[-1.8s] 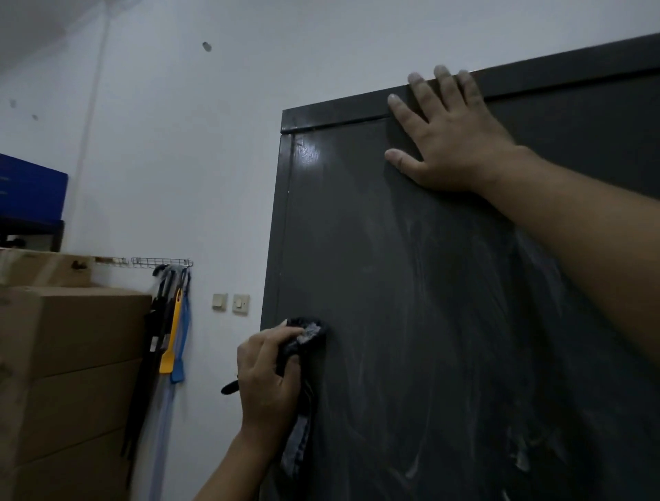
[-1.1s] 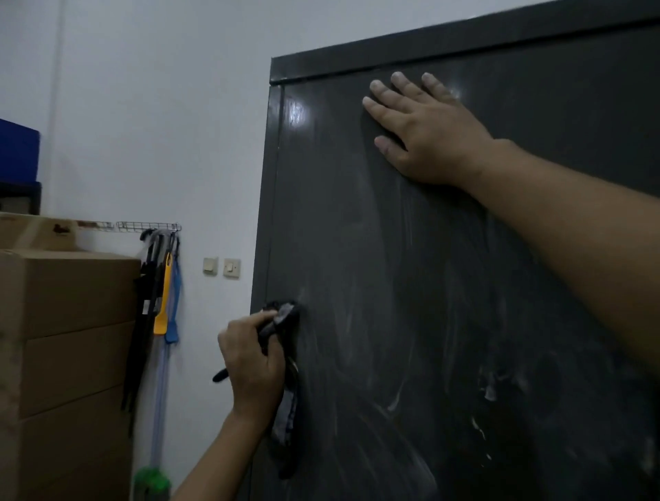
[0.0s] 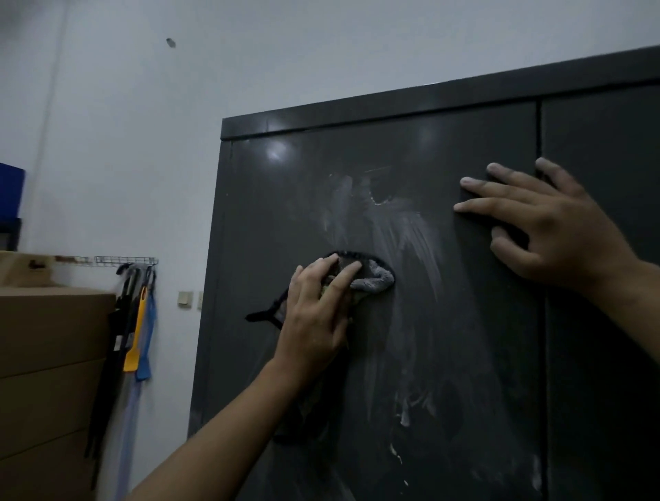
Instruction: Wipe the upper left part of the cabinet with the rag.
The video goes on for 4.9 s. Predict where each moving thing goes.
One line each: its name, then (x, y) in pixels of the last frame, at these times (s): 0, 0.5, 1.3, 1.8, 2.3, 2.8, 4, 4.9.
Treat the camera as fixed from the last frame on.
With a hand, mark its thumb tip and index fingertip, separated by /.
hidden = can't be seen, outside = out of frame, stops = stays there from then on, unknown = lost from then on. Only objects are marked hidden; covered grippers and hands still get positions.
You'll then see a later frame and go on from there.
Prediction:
grey and green rag: (349, 302) (362, 217) (374, 187) (403, 274) (325, 254) (331, 268) (462, 267) (390, 307)
left hand: (342, 294)/(350, 262) (353, 170)/(353, 145) (363, 137)/(369, 105) (389, 271)/(407, 256) (312, 202)/(322, 175) (340, 211)/(354, 192) (465, 178)/(463, 161) (348, 221)/(359, 176)
right hand: (497, 230)/(463, 205) (498, 232)/(467, 205) (504, 228)/(483, 178) (503, 227)/(486, 182) (473, 245)/(481, 185) (476, 245)/(479, 189) (470, 288)/(493, 186) (388, 285)/(375, 271)

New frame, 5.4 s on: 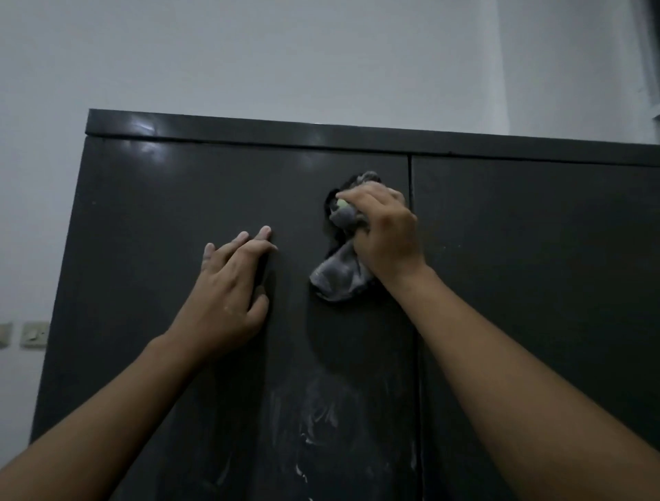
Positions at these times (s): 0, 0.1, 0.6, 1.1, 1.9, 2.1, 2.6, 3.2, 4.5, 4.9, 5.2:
grey and green rag: (346, 238) (314, 254) (430, 307) (424, 377) (303, 408) (306, 302) (174, 388) (141, 234) (227, 361) (171, 383) (174, 359)
left hand: (262, 294)/(274, 248) (257, 293)/(270, 241) (304, 321)/(330, 272) (335, 320)/(356, 268) (275, 341)/(291, 308) (204, 339)/(209, 294) (118, 345)/(122, 296) (75, 363)/(78, 304) (82, 431)/(37, 383) (74, 443)/(38, 385) (77, 444)/(43, 388)
right hand: (369, 220)/(344, 202) (332, 235)/(310, 220) (434, 276)/(410, 272) (414, 351)/(398, 343) (304, 374)/(279, 346) (323, 282)/(297, 255) (175, 362)/(156, 352) (161, 211)/(135, 190) (248, 341)/(229, 307) (173, 346)/(142, 342) (189, 336)/(165, 316)

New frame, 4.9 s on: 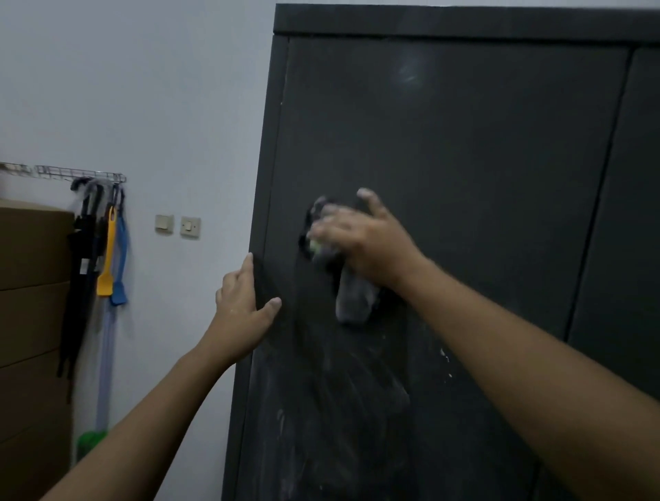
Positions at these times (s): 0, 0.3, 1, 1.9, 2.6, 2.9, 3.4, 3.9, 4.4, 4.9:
grey and green rag: (342, 267) (347, 247) (522, 330) (444, 367) (407, 286) (425, 325) (529, 319) (606, 368) (659, 264) (656, 169)
left hand: (278, 296)/(249, 252) (281, 297)/(254, 254) (395, 314)/(399, 266) (399, 316)/(395, 263) (402, 275)/(393, 234) (421, 292)/(406, 252) (533, 269)/(512, 231) (637, 316)/(655, 294) outside outside
right hand: (345, 237)/(320, 231) (361, 230)/(339, 211) (539, 310)/(530, 284) (440, 335)/(420, 329) (408, 283)/(397, 237) (432, 290)/(415, 267) outside outside outside outside

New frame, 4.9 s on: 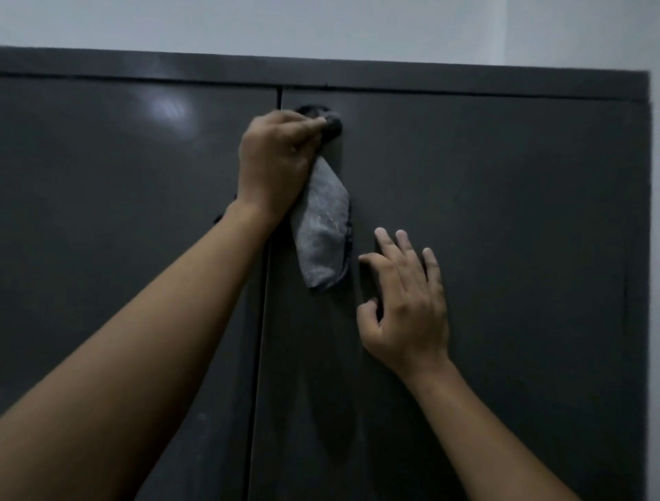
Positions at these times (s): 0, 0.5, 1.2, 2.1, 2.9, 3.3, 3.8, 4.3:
grey and green rag: (318, 196) (273, 335) (250, 278) (198, 336) outside outside outside outside
left hand: (320, 130)/(322, 120) (288, 273)/(296, 264) (246, 216)/(258, 203) (223, 279)/(233, 275) outside outside outside outside
right hand: (375, 300)/(366, 257) (376, 302)/(365, 260) (333, 314)/(328, 257) (260, 314)/(257, 275) (98, 327)/(98, 282) (95, 326)/(89, 273) outside outside

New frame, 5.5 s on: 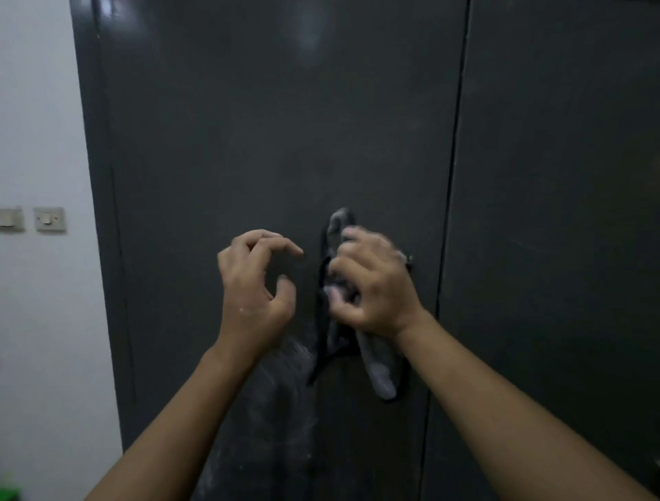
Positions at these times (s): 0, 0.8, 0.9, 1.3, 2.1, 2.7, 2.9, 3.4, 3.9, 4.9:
grey and green rag: (356, 305) (510, 278) (471, 305) (470, 257) (334, 325) (239, 337) (218, 392) (198, 355) (208, 442) (174, 485)
left hand: (281, 280)/(299, 253) (384, 301)/(408, 256) (404, 294)/(423, 251) (386, 291)/(394, 248) (166, 285)/(136, 241) (111, 297)/(131, 281) (114, 303)/(136, 285) (116, 308)/(131, 281) (112, 320)/(128, 291) (131, 431)/(123, 411)
right hand: (339, 279)/(338, 269) (541, 239)/(542, 210) (480, 259)/(468, 238) (475, 205)/(463, 185) (324, 268)/(309, 258) (228, 278)/(212, 272) (197, 348)/(179, 339) (191, 305)/(173, 291) (189, 409)/(158, 408) (187, 462)/(135, 438)

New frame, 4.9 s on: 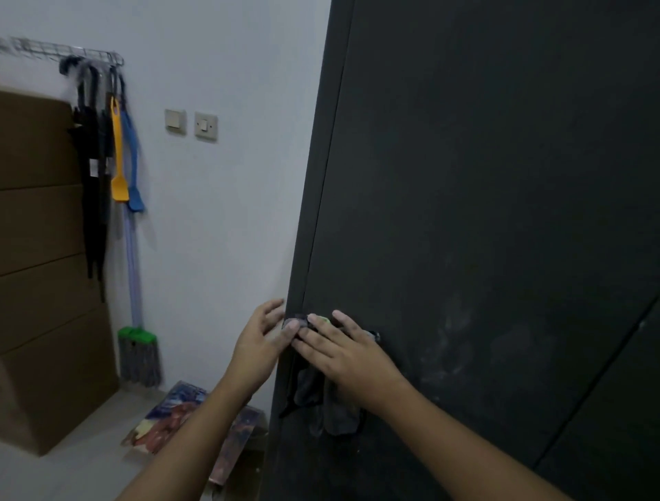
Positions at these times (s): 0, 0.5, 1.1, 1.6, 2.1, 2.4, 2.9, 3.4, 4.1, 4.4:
grey and green rag: (325, 380) (373, 330) (468, 297) (511, 364) (570, 354) (555, 362) (552, 375) (539, 398) (428, 357) (347, 375)
left hand: (297, 325)/(287, 308) (398, 359)/(360, 316) (506, 291)/(505, 258) (525, 362)/(551, 329) (609, 374)/(632, 355) (581, 376)/(603, 350) (585, 404)/(592, 369) (569, 420)/(582, 391) (439, 349)/(460, 334) (372, 383)/(378, 369)
right hand: (332, 365)/(298, 332) (392, 342)/(362, 304) (628, 344)/(638, 289) (629, 409)/(649, 347) (641, 431)/(651, 374) outside outside outside/(658, 383) (542, 437)/(516, 381) (490, 417)/(460, 361)

